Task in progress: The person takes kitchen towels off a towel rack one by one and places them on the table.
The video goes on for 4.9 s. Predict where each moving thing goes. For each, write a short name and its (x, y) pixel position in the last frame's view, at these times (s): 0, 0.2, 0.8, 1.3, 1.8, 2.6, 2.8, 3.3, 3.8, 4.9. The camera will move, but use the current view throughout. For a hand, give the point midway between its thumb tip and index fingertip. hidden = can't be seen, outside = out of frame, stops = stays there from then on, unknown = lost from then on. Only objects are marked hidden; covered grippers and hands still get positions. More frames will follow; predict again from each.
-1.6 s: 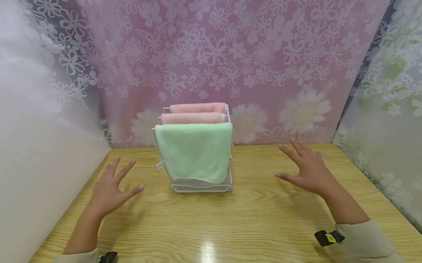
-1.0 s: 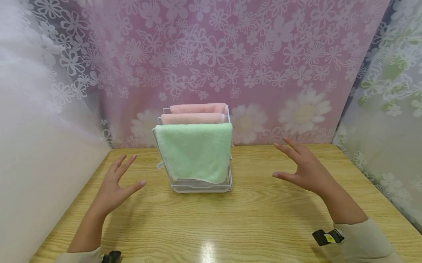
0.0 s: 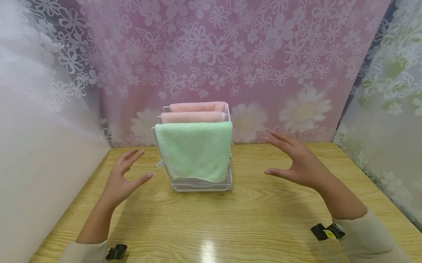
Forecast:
left hand: (153, 162) (154, 160) (156, 154) (156, 149) (159, 145) (160, 134) (160, 133) stops
right hand: (270, 156) (268, 155) (260, 150) (254, 147) (249, 143) (233, 137) (230, 136) (222, 134) (216, 132) (200, 129)

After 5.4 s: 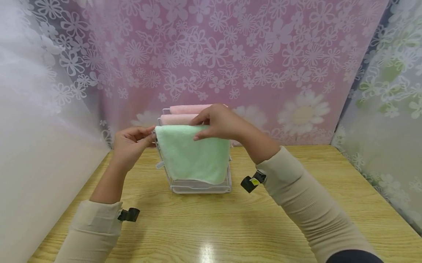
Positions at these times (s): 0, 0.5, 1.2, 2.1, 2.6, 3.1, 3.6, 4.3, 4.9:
light green towel: (195, 153) (195, 153) (196, 149) (199, 149) (202, 151) (205, 154) (206, 156) (208, 158) (209, 159)
right hand: (196, 133) (197, 130) (201, 124) (205, 126) (209, 130) (214, 134) (218, 138) (223, 145) (226, 148)

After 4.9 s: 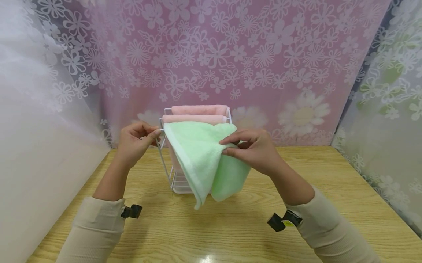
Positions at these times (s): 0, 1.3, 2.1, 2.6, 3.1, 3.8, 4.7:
light green towel: (210, 159) (228, 185) (245, 184) (260, 186) (271, 187) (274, 183) (271, 176)
right hand: (227, 148) (235, 158) (255, 160) (269, 161) (279, 162) (280, 159) (275, 149)

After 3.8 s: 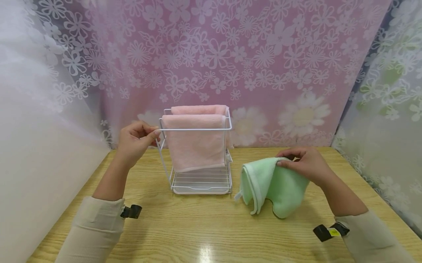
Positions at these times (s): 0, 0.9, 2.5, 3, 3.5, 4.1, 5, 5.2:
light green towel: (274, 184) (272, 176) (265, 169) (262, 163) (260, 166) stops
right hand: (280, 160) (275, 150) (268, 147) (267, 142) (262, 146) (262, 142) (265, 140) (265, 140)

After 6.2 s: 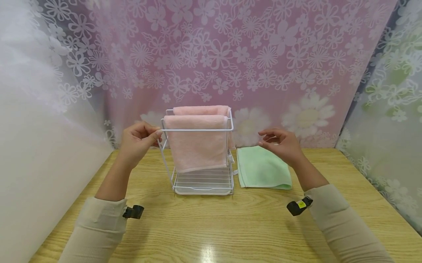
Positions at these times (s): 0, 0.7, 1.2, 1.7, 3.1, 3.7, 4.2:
right hand: (263, 139) (260, 143) (257, 143) (253, 141) (237, 124) (227, 120) (217, 117)

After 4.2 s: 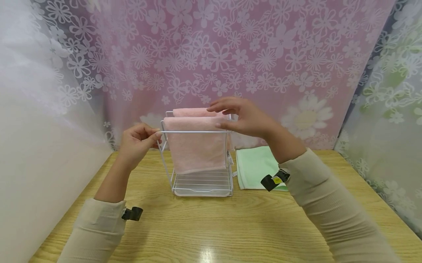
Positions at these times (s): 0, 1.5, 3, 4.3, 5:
pale pink towel: (196, 145) (196, 145) (198, 143) (198, 136) (198, 134)
right hand: (216, 119) (198, 122) (199, 119) (201, 111) (203, 111)

